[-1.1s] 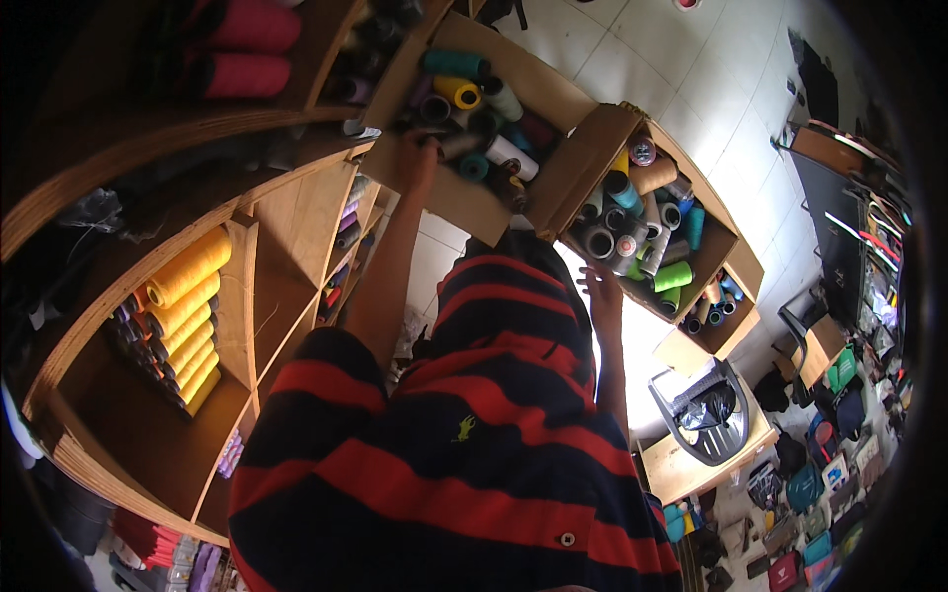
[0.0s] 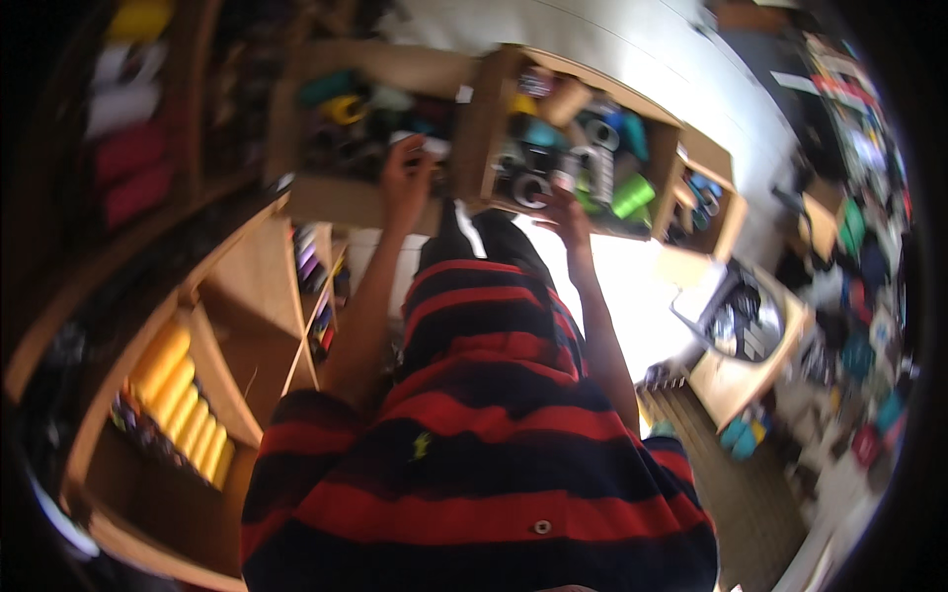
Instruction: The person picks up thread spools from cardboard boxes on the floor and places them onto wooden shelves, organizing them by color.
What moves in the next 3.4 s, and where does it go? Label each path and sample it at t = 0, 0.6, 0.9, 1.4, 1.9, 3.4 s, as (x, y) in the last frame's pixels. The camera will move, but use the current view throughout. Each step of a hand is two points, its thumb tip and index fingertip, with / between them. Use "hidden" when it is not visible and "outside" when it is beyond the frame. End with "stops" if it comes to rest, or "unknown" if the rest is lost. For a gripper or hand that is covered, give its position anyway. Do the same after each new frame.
dark grey thread spool: (412, 160) (513, 182) (514, 176) (561, 95) hidden hidden
thread spool with yellow label: hidden (712, 204) (712, 204) (712, 204) (712, 204) (729, 250)
left hand: (431, 154)/(423, 142) (520, 189)/(520, 168) (529, 176)/(521, 163) (558, 112)/(554, 92) (590, 157)/(592, 120) (668, 235)/(675, 218)
right hand: (577, 201)/(552, 184) (593, 250)/(589, 236) (630, 280)/(625, 268) (641, 293)/(635, 285) (682, 232)/(689, 222) (707, 270)/(723, 258)

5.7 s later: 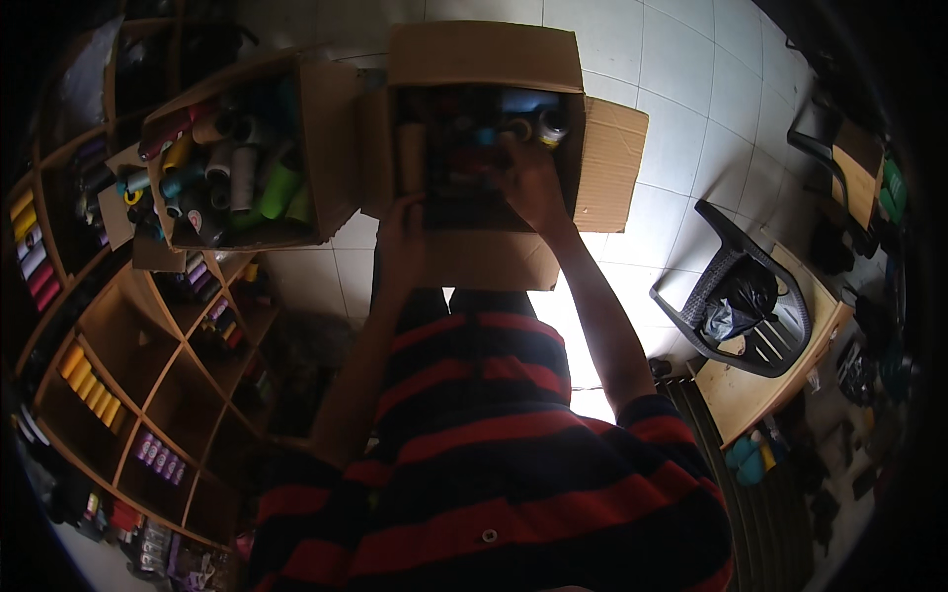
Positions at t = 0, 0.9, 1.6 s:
black thread spool: hidden (526, 174) (325, 301)
left hand: (423, 210)/(419, 195) (432, 250)/(405, 212) (324, 336)/(293, 312)
right hand: (496, 166)/(496, 140) (521, 197)/(531, 155) (322, 288)/(312, 252)

